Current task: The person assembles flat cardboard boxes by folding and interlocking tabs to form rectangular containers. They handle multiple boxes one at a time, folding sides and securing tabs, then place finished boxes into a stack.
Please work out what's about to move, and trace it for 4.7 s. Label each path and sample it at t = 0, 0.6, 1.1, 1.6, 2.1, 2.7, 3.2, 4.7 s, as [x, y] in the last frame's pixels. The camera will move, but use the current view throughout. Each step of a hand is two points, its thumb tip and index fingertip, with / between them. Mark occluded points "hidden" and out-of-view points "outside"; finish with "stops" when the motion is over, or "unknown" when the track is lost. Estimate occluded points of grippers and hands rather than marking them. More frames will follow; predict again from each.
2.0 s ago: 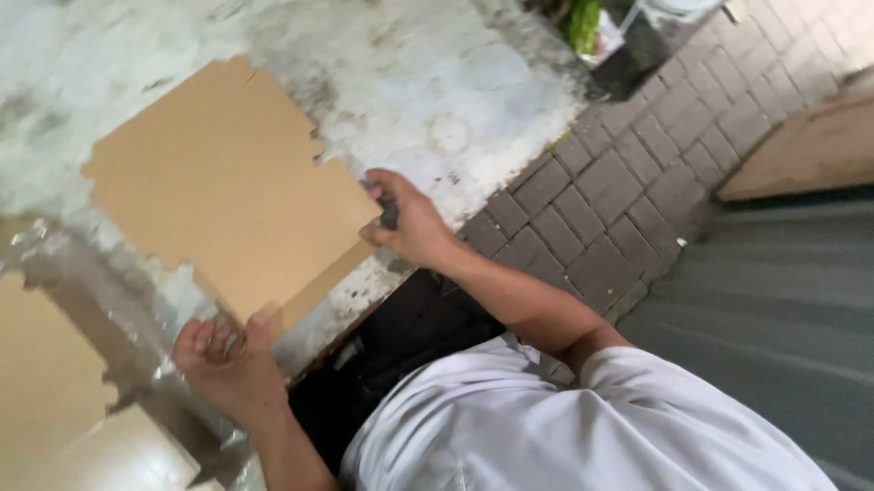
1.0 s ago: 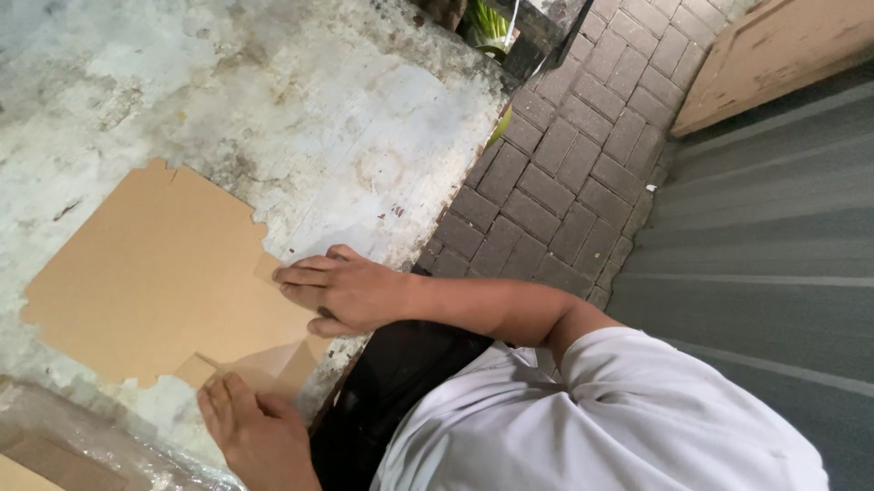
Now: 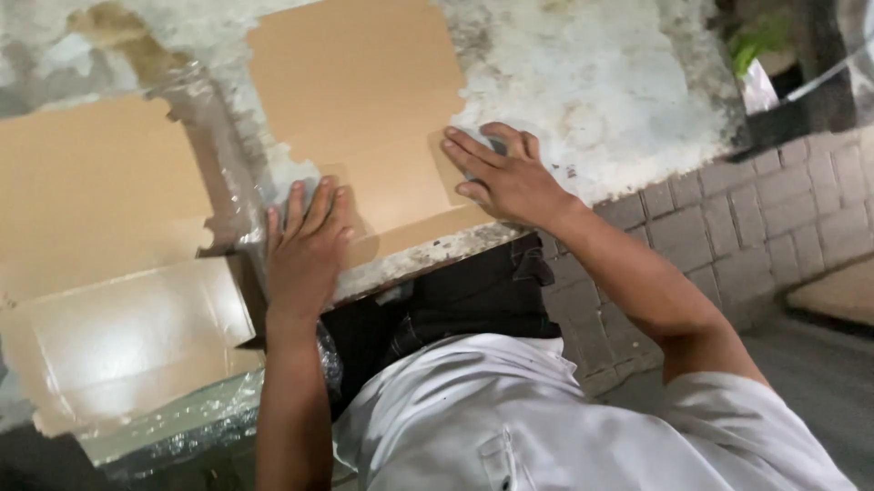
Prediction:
brown cardboard box blank: [369, 120] [371, 120] [388, 138] [379, 149] [379, 142] [382, 137] [385, 141] [402, 161]
left hand: [350, 233]/[343, 190] [358, 232]/[337, 179] [390, 248]/[360, 204] [399, 260]/[360, 214] [373, 205]/[299, 173] [374, 181]/[351, 150] [367, 189]/[346, 160] [379, 160]/[329, 121]
right hand: [457, 193]/[446, 144] [458, 214]/[442, 145] [478, 134]/[489, 107] [452, 152]/[451, 129] [451, 154]/[448, 120] [455, 155]/[441, 101] [455, 152]/[444, 96] [423, 124]/[406, 98]

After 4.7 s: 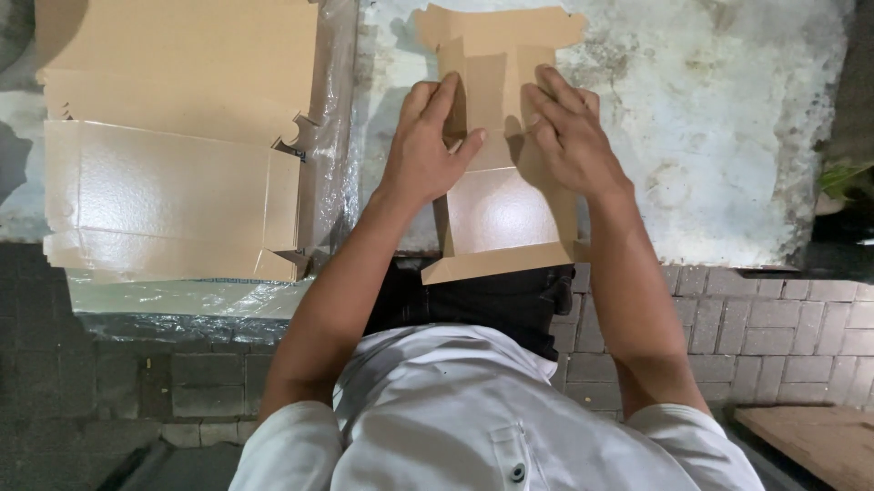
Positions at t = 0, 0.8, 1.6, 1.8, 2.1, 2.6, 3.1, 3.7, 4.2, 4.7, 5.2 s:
left hand: [482, 133]/[453, 75] [455, 129]/[459, 88] [448, 131]/[456, 66] [467, 106]/[396, 12] [457, 88]/[388, 18] [450, 84]/[415, 15] [440, 83]/[436, 47] [410, 50]/[418, 7] [408, 39]/[412, 45] [413, 46]/[405, 28] [396, 33]/[406, 35]
right hand: [540, 118]/[530, 86] [547, 110]/[540, 56] [570, 66]/[583, 38] [567, 61]/[587, 34] [539, 67]/[564, 33] [540, 68]/[547, 19] [544, 70]/[516, 25] [531, 65]/[523, 27] stops

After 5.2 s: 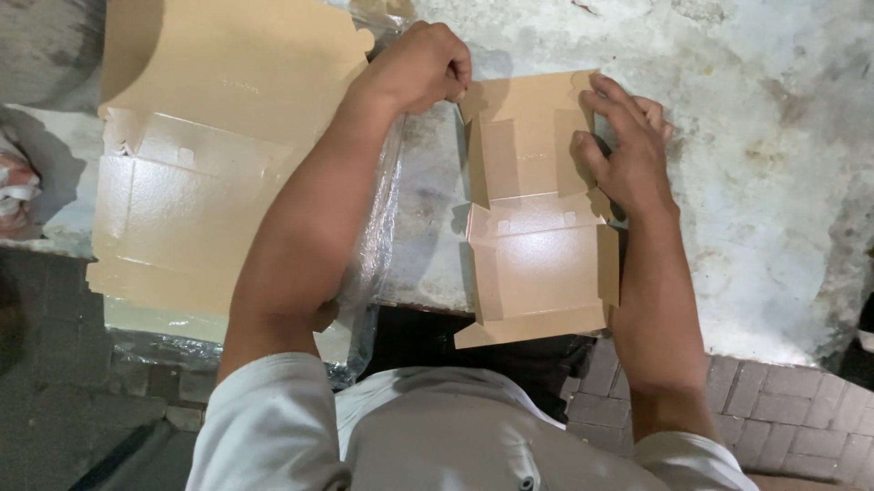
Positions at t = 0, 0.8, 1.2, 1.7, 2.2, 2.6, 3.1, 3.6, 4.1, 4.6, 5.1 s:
brown cardboard box blank: [535, 205] [537, 206] [538, 206] [536, 206] [535, 205] [537, 207] [535, 206] [534, 209] [541, 213] [542, 164] [520, 162]
left hand: [454, 90]/[463, 94] [458, 23]/[474, 30] [459, 83]/[451, 93] [450, 74]/[453, 84] [472, 99]/[471, 98] [440, 97]/[443, 93] [432, 107]/[455, 107] [410, 113]/[446, 99] [466, 173]/[450, 162] [620, 76]/[605, 37] [677, 145]/[638, 97]
right hand: [584, 137]/[582, 100] [584, 136]/[585, 101] [584, 138]/[585, 101] [585, 137]/[584, 100] [594, 141]/[583, 81] [594, 138]/[582, 84] [589, 138]/[580, 86] [653, 108]/[714, 53] [613, 135]/[647, 83] [645, 130]/[659, 72] [695, 117]/[648, 88]

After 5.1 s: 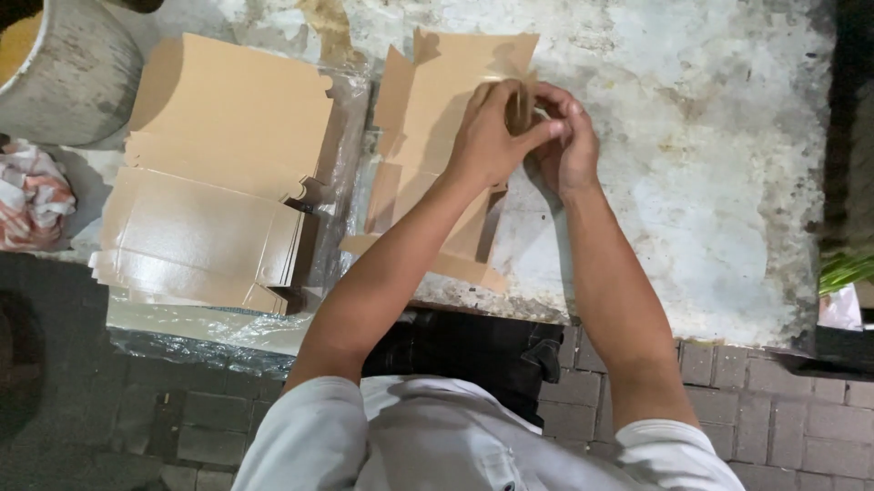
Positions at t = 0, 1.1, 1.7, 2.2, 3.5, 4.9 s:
left hand: [558, 125]/[529, 97] [520, 112]/[498, 112] [512, 113]/[515, 108] [508, 116]/[507, 125] [515, 124]/[517, 115] [535, 137]/[537, 113]
right hand: [569, 103]/[534, 89] [554, 120]/[539, 114] [538, 105]/[550, 76] [522, 112]/[518, 102] [531, 111]/[543, 98] [540, 115]/[533, 91]

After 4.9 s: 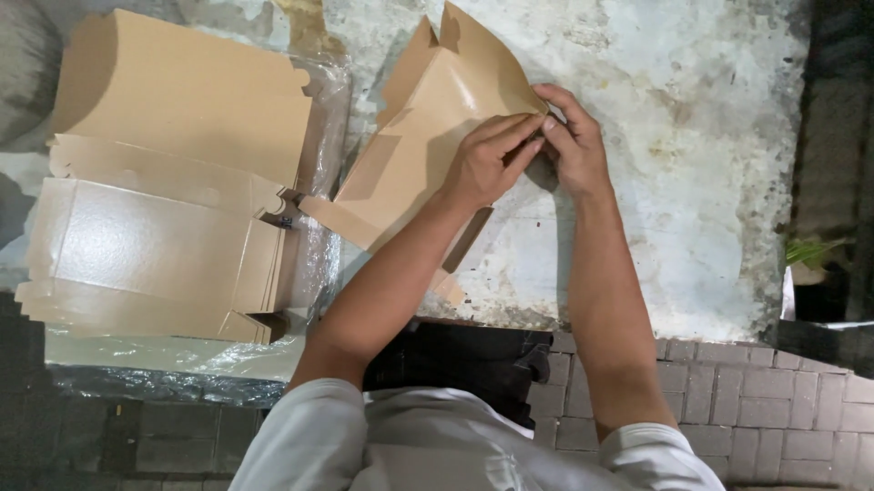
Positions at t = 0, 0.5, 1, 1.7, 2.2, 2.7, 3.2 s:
brown cardboard box blank: [426, 153] [453, 158] [509, 187] [503, 214] [498, 170] [484, 182] [495, 175]
left hand: [539, 142]/[543, 117] [461, 64]/[432, 16] [467, 101]/[496, 69] [452, 142]/[469, 115] [421, 83]/[443, 56] [433, 90]/[433, 79] [439, 104]/[417, 55]
right hand: [543, 118]/[536, 91] [555, 106]/[549, 99] [598, 95]/[578, 70] [585, 102]/[562, 117] [431, 145]/[455, 98] [430, 138]/[420, 97] [448, 115]/[452, 115]

